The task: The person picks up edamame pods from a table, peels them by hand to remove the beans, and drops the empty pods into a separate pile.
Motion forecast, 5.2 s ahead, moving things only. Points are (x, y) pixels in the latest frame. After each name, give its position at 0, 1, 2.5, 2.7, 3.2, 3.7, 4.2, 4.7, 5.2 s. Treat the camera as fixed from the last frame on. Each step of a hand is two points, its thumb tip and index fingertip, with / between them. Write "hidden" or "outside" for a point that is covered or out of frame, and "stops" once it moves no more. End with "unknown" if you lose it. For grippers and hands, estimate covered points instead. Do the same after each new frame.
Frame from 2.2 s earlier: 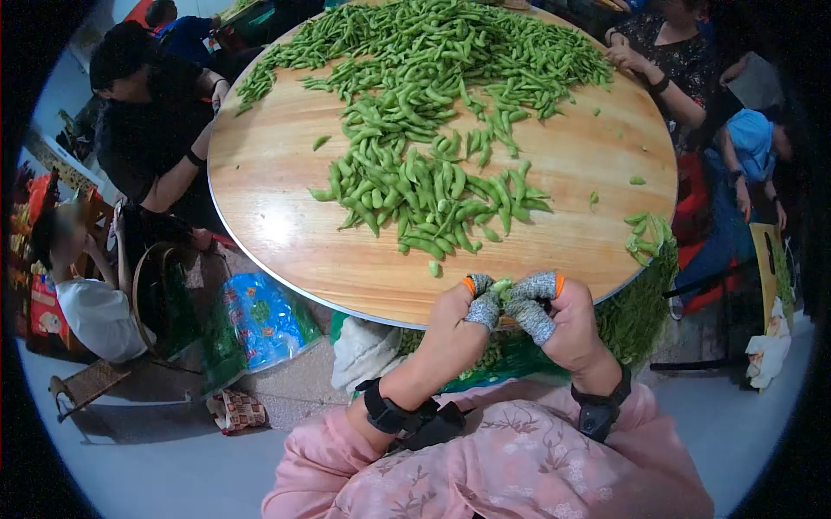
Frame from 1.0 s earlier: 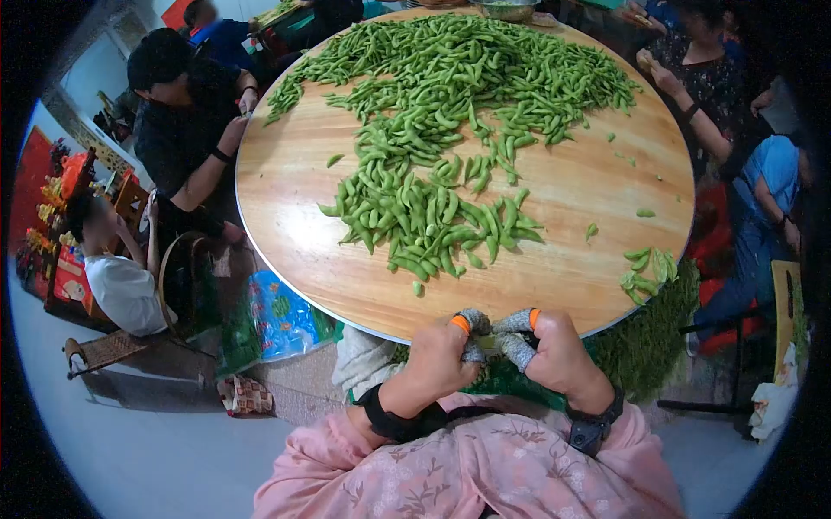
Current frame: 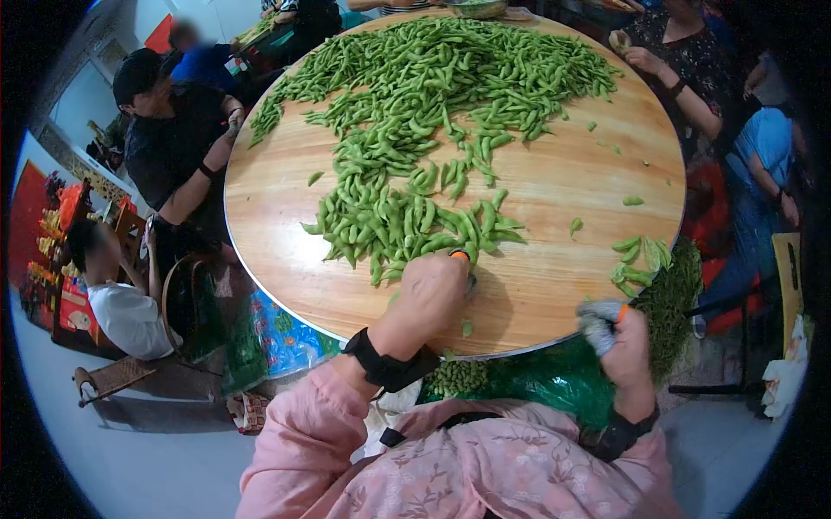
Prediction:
left hand: (456, 284)/(452, 275) (429, 312)/(428, 298) (456, 322)/(448, 303) (455, 323)/(448, 305) (452, 340)/(452, 329) (457, 338)/(459, 337) (449, 339)/(453, 330) (457, 342)/(463, 345) (465, 350)/(461, 307)
right hand: (586, 325)/(584, 310) (503, 323)/(500, 305) (474, 328)/(468, 332) (472, 329)/(465, 331) (479, 326)/(472, 325) (474, 330)/(466, 326) (468, 330)/(461, 323) (475, 356)/(471, 349) (592, 342)/(589, 318)

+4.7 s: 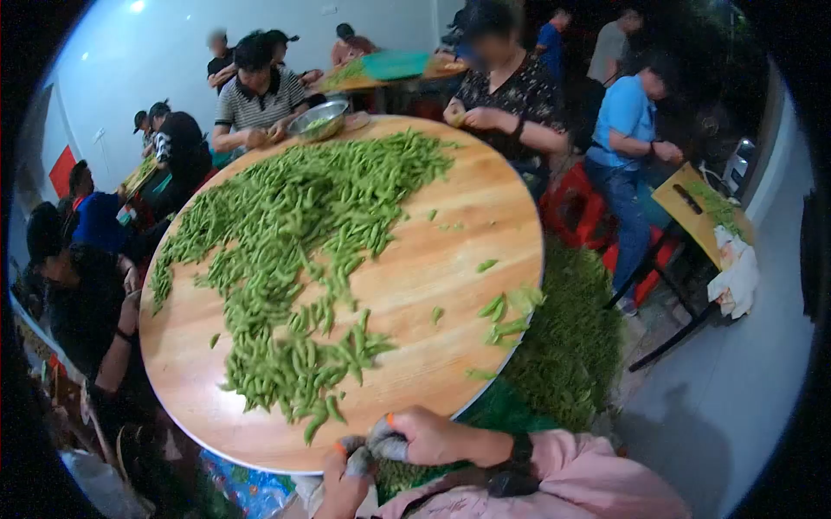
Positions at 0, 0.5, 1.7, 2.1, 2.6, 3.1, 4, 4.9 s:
green edamame pod: (334, 409) (334, 409) (334, 409) (350, 415) (373, 424) (381, 431) (374, 437) (477, 369)
left hand: (366, 446)/(373, 446) (375, 450)/(356, 419) (389, 474)/(388, 453) (328, 414)/(324, 414) (364, 447)/(361, 427) (367, 463)/(365, 443) (364, 443)/(367, 443) (321, 442)/(304, 424)
right hand: (383, 452)/(378, 447) (477, 403)/(466, 387) (549, 336)/(544, 324) (469, 385)/(461, 377) (378, 429)/(367, 426) (376, 434)/(371, 435) (373, 436)/(368, 433) (485, 368)/(474, 349)

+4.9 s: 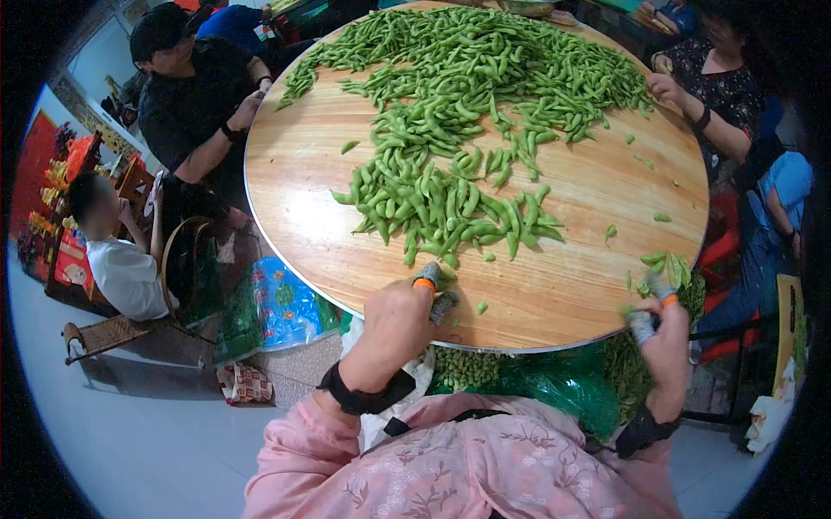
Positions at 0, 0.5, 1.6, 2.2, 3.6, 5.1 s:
green edamame pod: (447, 288) (456, 289) hidden hidden (408, 269) (408, 269)
green edamame pod: hidden hidden hidden hidden (513, 292) (506, 314)
left hand: (437, 305)/(430, 275) (435, 320)/(444, 292) (436, 316)/(445, 292) (414, 277)/(409, 260) (489, 320)/(489, 301) (478, 302)/(487, 314)
right hand: (639, 315)/(640, 290) (686, 293)/(690, 274) (543, 327)/(537, 310) (527, 325)/(521, 310) (537, 298)/(527, 292) (514, 325)/(505, 309)

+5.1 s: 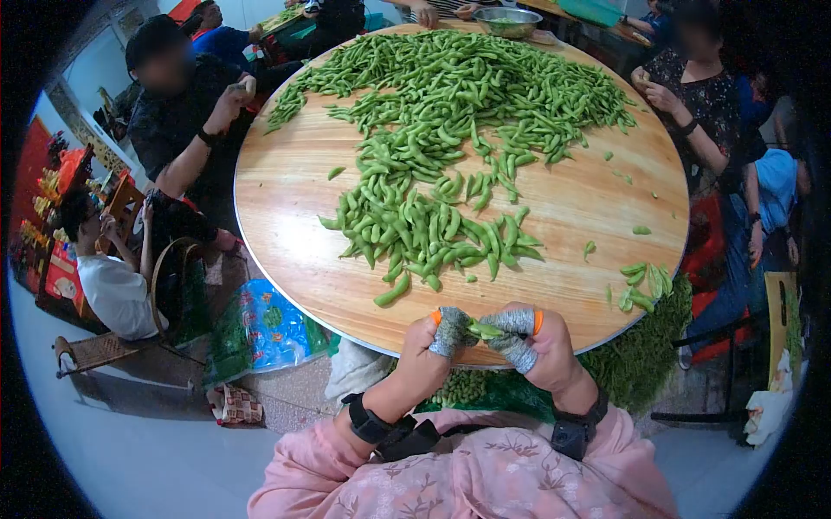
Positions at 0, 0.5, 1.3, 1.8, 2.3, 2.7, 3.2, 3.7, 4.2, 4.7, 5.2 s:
green edamame pod: (393, 291) (393, 291) (393, 291) (393, 291) (406, 299) (417, 305) (476, 331) (479, 338) (477, 340) (482, 337) (481, 332)
green edamame pod: (486, 331) (488, 327) (473, 339) (481, 347) (568, 296) (623, 256) stops
left hand: (459, 320)/(469, 331) (485, 338)/(479, 337) (466, 348)/(473, 342) (472, 350)/(469, 341) (416, 321)/(408, 296) (402, 314)/(401, 301) (457, 354)/(463, 337) (450, 368)/(458, 350) (478, 352)/(476, 339) (473, 354)/(478, 331) (478, 345)/(486, 326)
right hand: (495, 341)/(485, 327) (501, 338)/(487, 332) (494, 345)/(482, 338) (492, 355)/(483, 348) (608, 298)/(609, 277) (554, 328)/(550, 314) (493, 338)/(483, 338) (487, 342)/(482, 343) (495, 345)/(490, 340) (495, 346)/(492, 338) (498, 338)/(495, 328)

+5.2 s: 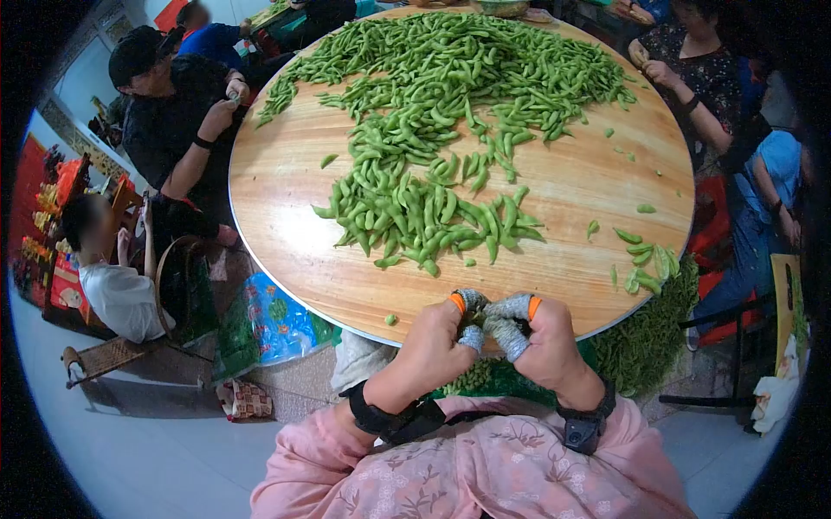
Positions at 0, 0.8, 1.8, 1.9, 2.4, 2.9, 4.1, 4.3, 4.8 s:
green edamame pod: (479, 319) (508, 307) (500, 309) (499, 311) (488, 326) (457, 335) hidden hidden hidden
left hand: (477, 333)/(485, 312) (474, 352)/(486, 322) (495, 333)/(489, 330) (496, 334)/(490, 331) (485, 356)/(483, 352) (447, 353)/(456, 335) (441, 323)/(436, 311) (452, 341)/(454, 321) (453, 339)/(454, 322)
right hand: (498, 326)/(494, 315) (513, 326)/(504, 325) (502, 330)/(498, 322) (503, 332)/(499, 325) (499, 343)/(492, 335) (471, 352)/(464, 342) (496, 319)/(479, 304) (489, 306)/(472, 299) (503, 304)/(493, 290)

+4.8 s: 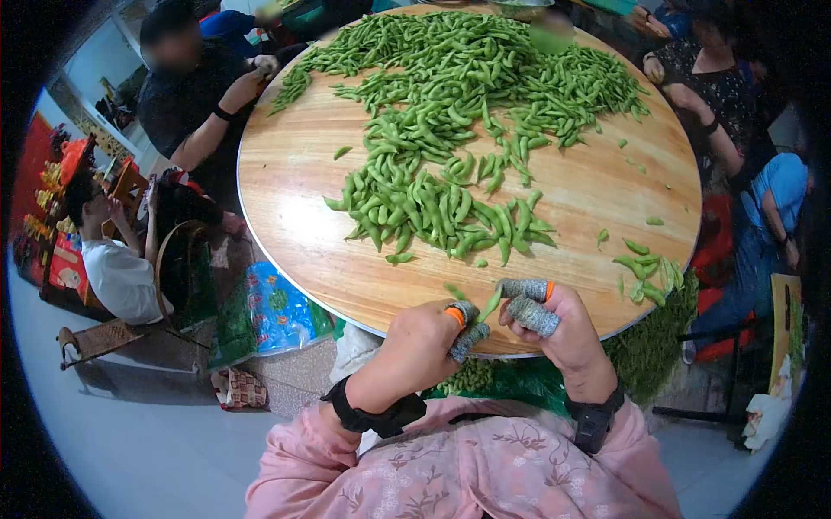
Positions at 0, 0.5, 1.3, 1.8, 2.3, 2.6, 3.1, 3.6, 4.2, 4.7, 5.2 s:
green edamame pod: (491, 305) (493, 317) (486, 329) (491, 325) (507, 313) (511, 310) (503, 319) (501, 348) hidden hidden hidden
green edamame pod: (454, 291) (454, 291) (454, 291) (454, 291) (454, 291) (454, 291) (454, 291) (454, 291) (477, 298) (499, 314) (504, 313)
left hand: (463, 339)/(465, 323) (469, 359)/(480, 326) (474, 356)/(474, 337) (480, 339)/(488, 317) (474, 331)/(482, 297) (482, 338)/(487, 321) (484, 329)/(487, 331) (469, 370)/(484, 351) (469, 306)/(462, 310) (485, 327)/(484, 327) (488, 325)/(489, 330)
right hand: (517, 307)/(506, 293) (508, 320)/(496, 306) (500, 328)/(491, 326) (506, 333)/(499, 324) (526, 308)/(521, 306) (530, 312)/(520, 314) (503, 339)/(497, 329) (515, 362)/(503, 351) (544, 316)/(539, 301) (513, 325)/(505, 328) (514, 329)/(504, 326)

